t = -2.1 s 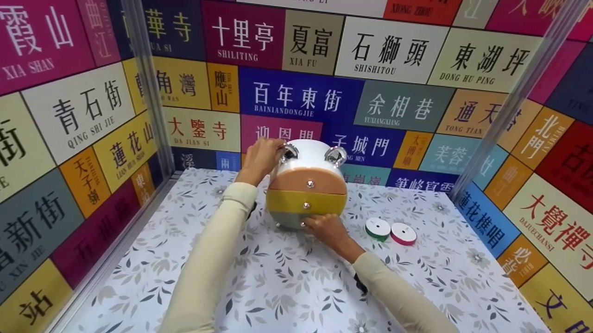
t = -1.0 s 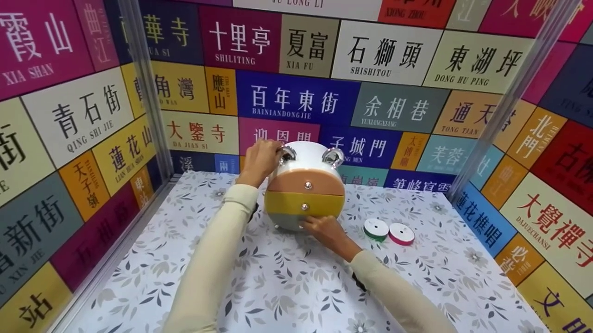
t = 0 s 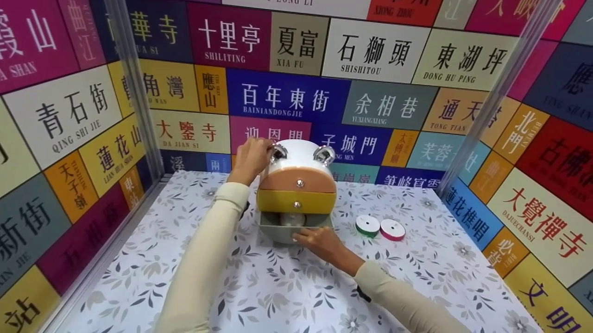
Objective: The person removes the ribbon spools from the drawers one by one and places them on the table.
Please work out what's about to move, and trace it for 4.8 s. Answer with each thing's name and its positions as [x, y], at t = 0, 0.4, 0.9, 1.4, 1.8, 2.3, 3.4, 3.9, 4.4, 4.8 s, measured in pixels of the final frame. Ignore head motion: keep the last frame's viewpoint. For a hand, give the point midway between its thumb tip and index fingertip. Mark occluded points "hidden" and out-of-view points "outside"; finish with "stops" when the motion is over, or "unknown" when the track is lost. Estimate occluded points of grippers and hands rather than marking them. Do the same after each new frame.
grey-green drawer with silver knob: [293, 233] [294, 241] stops
cream ribbon spool: [292, 220] [292, 220] [292, 220] [292, 220] [292, 220] [293, 228] [294, 227] [300, 223] [327, 219] [358, 226]
right hand: [303, 232] [305, 242] [305, 247] [302, 242] [304, 218] [306, 229] [306, 229] [313, 227] [334, 219] [367, 230]

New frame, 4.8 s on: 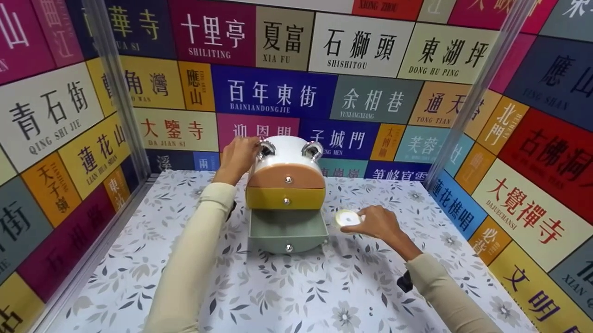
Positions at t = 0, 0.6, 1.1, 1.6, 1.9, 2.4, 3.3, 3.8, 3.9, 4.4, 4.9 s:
grey-green drawer with silver knob: [287, 240] [287, 240] [287, 240] [287, 240] [287, 240] [287, 240] [286, 240] [284, 236] [284, 235] [284, 230] [284, 226]
cream ribbon spool: [347, 220] [373, 237] [374, 242] stops
right hand: [357, 224] [383, 239] [382, 243] [378, 229] [361, 226] [325, 228] [293, 245] [291, 238] [290, 237] [291, 231] [291, 226]

